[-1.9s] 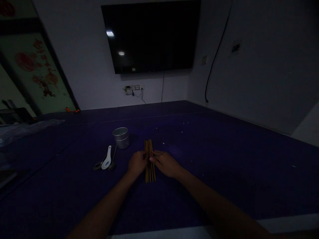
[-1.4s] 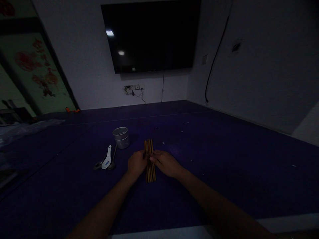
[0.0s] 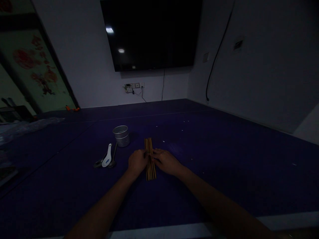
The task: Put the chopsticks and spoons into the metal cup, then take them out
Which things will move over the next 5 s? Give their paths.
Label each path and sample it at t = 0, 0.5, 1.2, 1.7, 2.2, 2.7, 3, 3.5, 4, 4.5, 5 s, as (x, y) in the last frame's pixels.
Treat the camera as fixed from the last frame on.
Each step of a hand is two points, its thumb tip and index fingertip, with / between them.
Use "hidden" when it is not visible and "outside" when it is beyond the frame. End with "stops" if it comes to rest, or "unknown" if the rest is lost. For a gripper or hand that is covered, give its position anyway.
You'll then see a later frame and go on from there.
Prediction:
white ceramic soup spoon: (108, 157) (108, 157) (108, 157) (108, 157) (108, 157) (108, 157) (108, 157) (110, 147) (110, 147) (111, 147) (110, 141)
left hand: (148, 155)/(148, 156) (148, 155)/(148, 155) (148, 155)/(148, 156) (148, 155)/(149, 155) (148, 155)/(148, 156) (148, 153)/(148, 153) (129, 144)/(126, 148) (111, 145)/(105, 148) (113, 147)/(107, 150) (113, 149)/(108, 151) (113, 143)/(108, 147)

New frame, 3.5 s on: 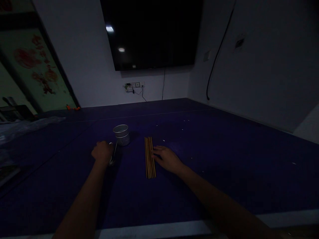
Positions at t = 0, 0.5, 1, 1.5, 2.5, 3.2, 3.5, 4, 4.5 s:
white ceramic soup spoon: (110, 145) (111, 146) (111, 146) (110, 140) (152, 153) (161, 150) stops
pair of metal spoons: (113, 156) (113, 156) (113, 156) (113, 156) (113, 156) (113, 156) (108, 156) (112, 148) (112, 147)
left hand: (112, 144)/(106, 147) (114, 146)/(107, 149) (113, 148)/(109, 150) (114, 142)/(109, 146) (150, 142)/(149, 149) (117, 149)/(115, 149) (114, 151)/(114, 152) (110, 153)/(109, 152) (111, 152)/(106, 150)
right hand: (153, 157)/(149, 155) (153, 157)/(149, 156) (153, 156)/(149, 157) (153, 156)/(150, 157) (152, 152)/(149, 154) (162, 149)/(159, 146) stops

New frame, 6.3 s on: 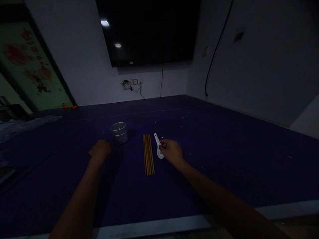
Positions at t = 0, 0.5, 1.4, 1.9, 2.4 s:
pair of metal spoons: (104, 141) (137, 133) (150, 151) (146, 150) (144, 149)
left hand: (107, 145)/(105, 147) (138, 138)/(139, 140) (152, 147)/(155, 150) (148, 147)/(150, 146) (146, 147)/(147, 145)

